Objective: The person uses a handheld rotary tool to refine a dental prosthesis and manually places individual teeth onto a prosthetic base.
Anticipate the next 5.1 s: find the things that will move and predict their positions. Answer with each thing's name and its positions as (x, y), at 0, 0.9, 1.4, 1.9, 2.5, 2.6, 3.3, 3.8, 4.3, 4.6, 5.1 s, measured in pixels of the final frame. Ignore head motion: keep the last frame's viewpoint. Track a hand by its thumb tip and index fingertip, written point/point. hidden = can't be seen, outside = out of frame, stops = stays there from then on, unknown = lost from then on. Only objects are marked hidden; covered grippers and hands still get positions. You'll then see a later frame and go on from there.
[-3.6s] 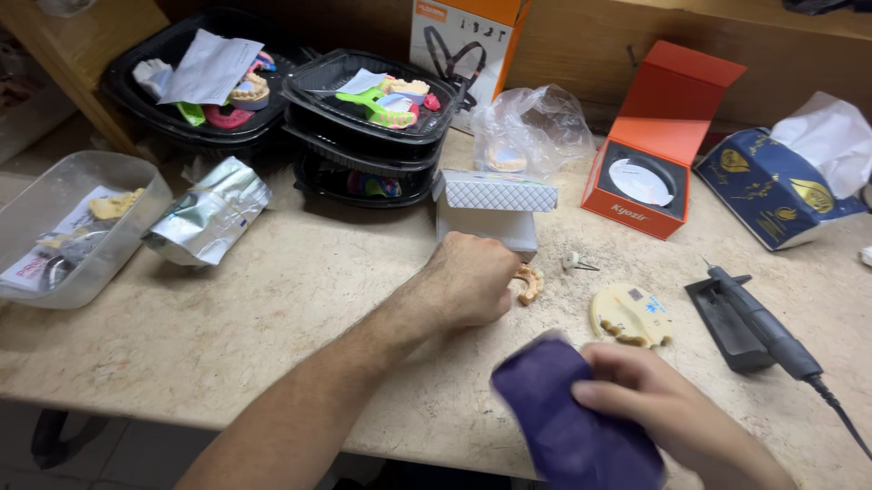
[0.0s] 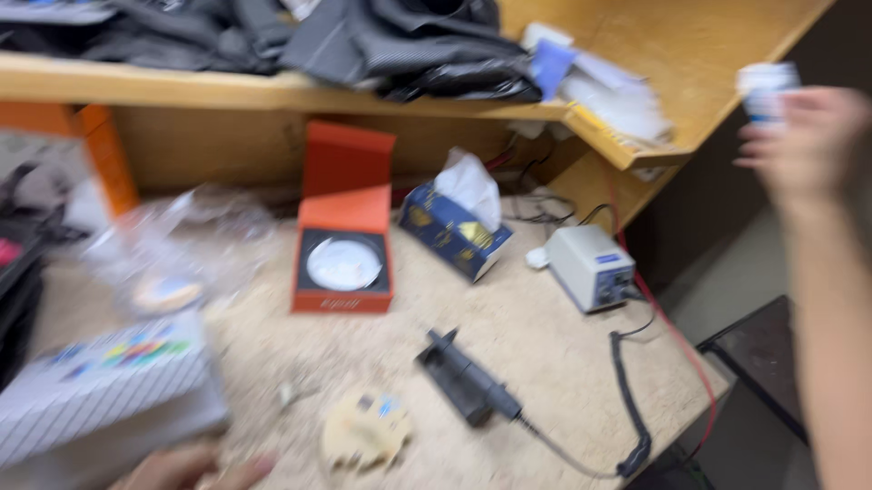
blue and silver foil blade packet: (766, 93) (313, 470) (315, 486) (278, 416) (279, 435) (279, 430) (323, 429) (360, 339) (317, 358) stops
small steel scalpel blade: hidden hidden hidden hidden (265, 467) (265, 459) (373, 399) (367, 484) outside outside outside
right hand: (741, 94)/(728, 100) (333, 462)/(323, 435) (315, 461)/(299, 451) (303, 454)/(286, 434) (287, 484)/(273, 474) (289, 483)/(273, 470) (383, 397)/(370, 389) (449, 401)/(440, 378) outside outside outside

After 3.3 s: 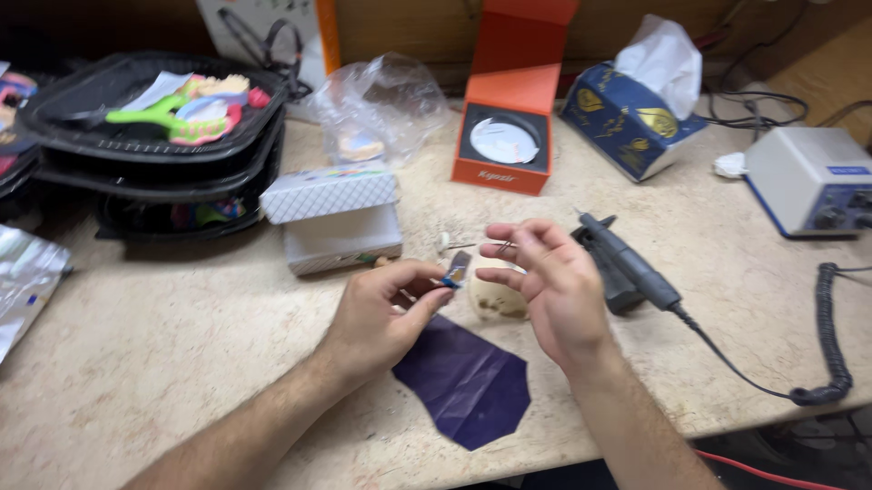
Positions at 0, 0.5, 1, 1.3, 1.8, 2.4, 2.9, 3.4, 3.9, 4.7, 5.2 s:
large purple carbon paper sheet: (463, 382) (463, 382) (440, 351) (437, 338) (448, 348) (423, 343) (415, 339) (419, 340) (413, 329) (419, 335) (420, 340)
blue and silver foil blade packet: (455, 271) (498, 199) (465, 210) stops
small steel scalpel blade: (505, 246) (481, 318) (457, 386) (434, 380) (490, 363) hidden hidden (415, 393) hidden hidden hidden
left hand: (445, 294)/(450, 277) (475, 242)/(490, 210) outside/(428, 413) outside/(437, 409) (453, 479)/(458, 404) outside/(454, 421) outside/(410, 408) outside/(413, 417) outside/(411, 421) outside/(416, 411) (427, 453)/(423, 421)
right hand: (517, 243)/(503, 240) (574, 271)/(566, 254) (501, 389)/(481, 376) (491, 393)/(467, 373) (531, 374)/(508, 355) (467, 417)/(446, 393) (469, 406)/(441, 384) (454, 388)/(441, 368) (429, 406)/(403, 385) (478, 403)/(450, 379) (562, 333)/(550, 319)

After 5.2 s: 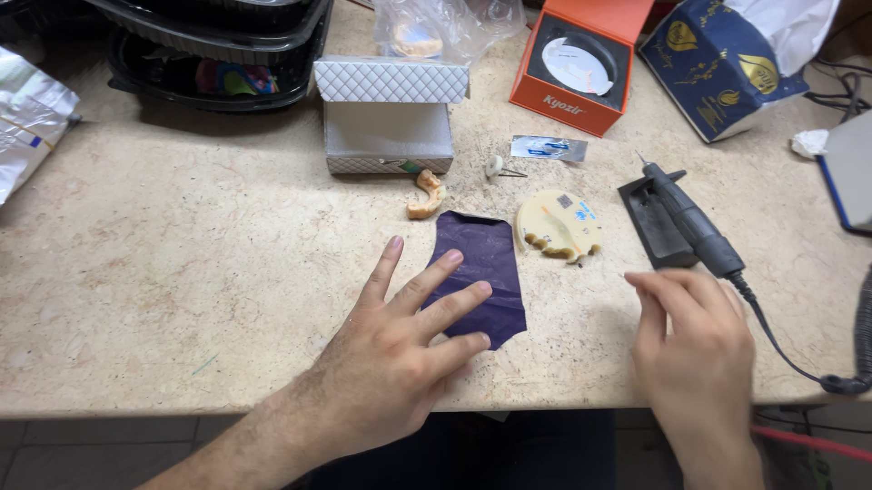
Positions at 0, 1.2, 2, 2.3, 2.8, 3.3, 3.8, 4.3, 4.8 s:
large purple carbon paper sheet: (477, 276) outside (808, 299) stops
small purple carbon paper strip: hidden (475, 259) (543, 287) (515, 333) (469, 289) (449, 295) (454, 267) (456, 256) (439, 270)
peach dental arch model: (428, 196) (428, 196) (431, 202) (455, 298) (452, 292) (449, 312) (457, 291) (466, 268) (462, 270)
left hand: (474, 387)/(472, 355) (462, 269)/(470, 270) (427, 234)/(411, 220) (434, 313)/(436, 279) (467, 331)/(464, 303) (436, 331)/(427, 309) (448, 290)/(443, 278) (424, 263)/(431, 259) (437, 284)/(427, 264)
right hand: (632, 302)/(623, 286) (824, 205)/(835, 189) (552, 311)/(557, 305) (527, 351)/(531, 346) (472, 347)/(474, 309) (471, 324)/(459, 295) (461, 310)/(467, 285) (458, 282)/(470, 232) (469, 264)/(469, 248)

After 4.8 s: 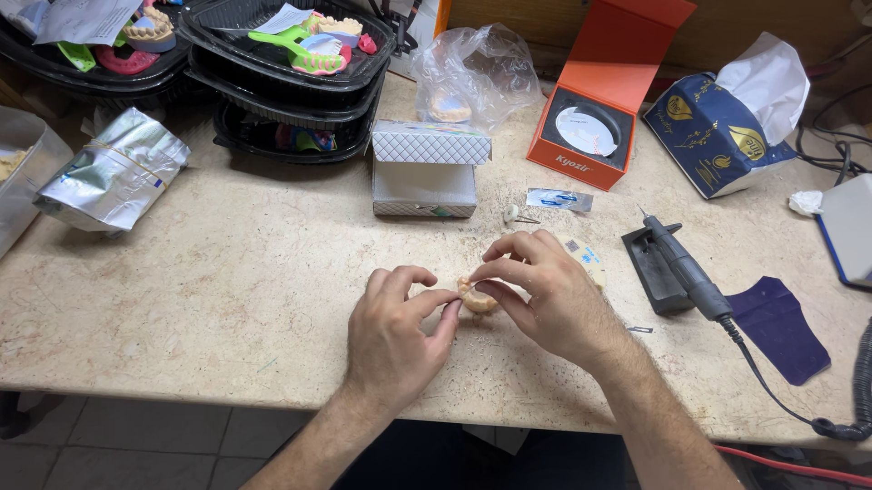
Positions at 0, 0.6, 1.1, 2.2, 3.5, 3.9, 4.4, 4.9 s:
small purple carbon paper strip: (458, 298) (487, 283) (490, 284) (485, 271) (482, 273) (481, 272) (476, 279) (478, 281)
peach dental arch model: (477, 298) (478, 295) (480, 294) (481, 265) stops
small ivory tooth crown: (471, 283) (480, 292) (486, 299) hidden hidden hidden hidden hidden
left hand: (456, 310)/(447, 293) (471, 300)/(467, 296) (470, 305)/(465, 301) (471, 288)/(464, 283) (473, 290)/(464, 281) (472, 289)/(467, 284) (463, 293)/(455, 294) (464, 295)/(458, 294)
right hand: (483, 293)/(482, 279) (483, 320)/(488, 305) (492, 304)/(495, 294) (490, 284)/(495, 277) stops

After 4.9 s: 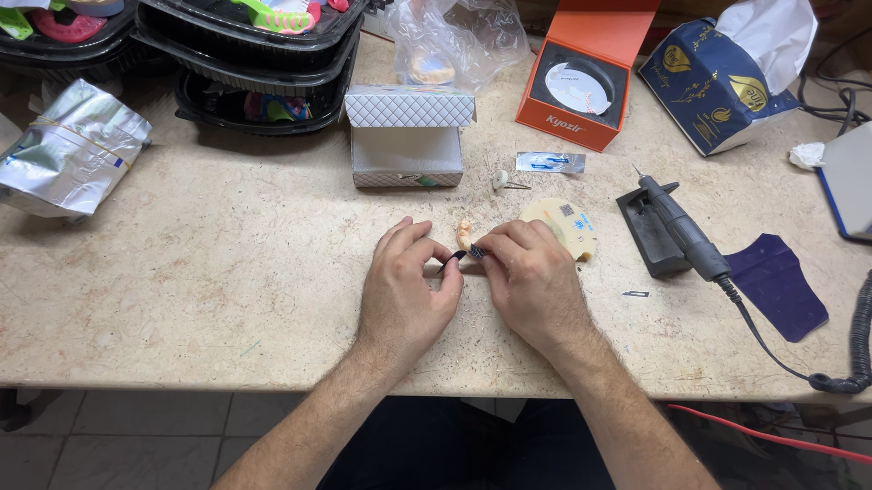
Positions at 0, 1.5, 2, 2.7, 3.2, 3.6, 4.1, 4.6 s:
small purple carbon paper strip: (465, 253) (417, 247) hidden hidden hidden hidden hidden hidden
peach dental arch model: (466, 241) (469, 244) (482, 245) (463, 247) (466, 247) (475, 248) (488, 249) (488, 249)
small ivory tooth crown: hidden (546, 306) (521, 258) (529, 245) (533, 249) (542, 221) (512, 169) (524, 187)
gray rotary handpiece: (684, 229) (684, 229) (684, 229) (684, 229) (684, 229) (684, 229) (668, 213) (686, 199)
left hand: (450, 269)/(444, 267) (412, 271)/(391, 240) (458, 261)/(471, 238) (451, 241)/(452, 242) (452, 245)/(453, 245) (530, 250)/(545, 220) (512, 177)/(512, 164) (521, 199)/(519, 186)
right hand: (481, 258)/(483, 250) (554, 308)/(540, 304) (527, 265)/(522, 253) (539, 245)/(524, 244) (546, 247)/(530, 242) (551, 229)/(545, 220) (637, 202)/(674, 184) (664, 199)/(690, 171)

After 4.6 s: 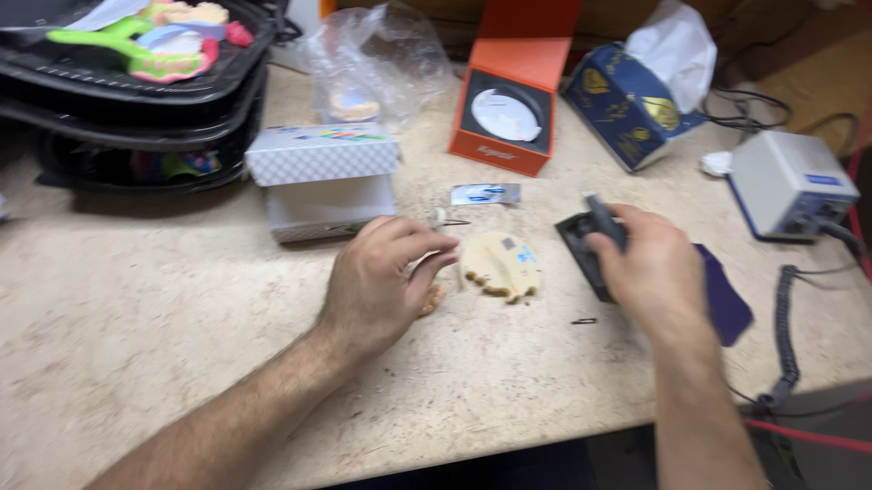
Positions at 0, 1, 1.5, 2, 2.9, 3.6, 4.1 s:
small ivory tooth crown: (456, 249) hidden hidden hidden hidden (433, 300) (433, 300)
gray rotary handpiece: (616, 238) (683, 214) (683, 214) (683, 214) (683, 214) (683, 214) (661, 315)
blue plastic jar: hidden outside outside (533, 289) (538, 246) (461, 170) (442, 183)
blue plastic jar lid: hidden outside outside (597, 273) (709, 233) (619, 215) (609, 215)
bunch of metal dental burs: hidden hidden hidden hidden (532, 271) (543, 253) (543, 253)
left hand: (454, 266)/(450, 251) (407, 268)/(412, 248) (483, 256)/(492, 218) (547, 344)/(550, 282) (509, 229)/(549, 212) (462, 196)/(453, 150) (634, 373)/(593, 296)
right hand: (596, 240)/(615, 210) outside outside (585, 326)/(550, 277) (699, 255)/(698, 244) (606, 218)/(636, 205) (660, 318)/(631, 290)

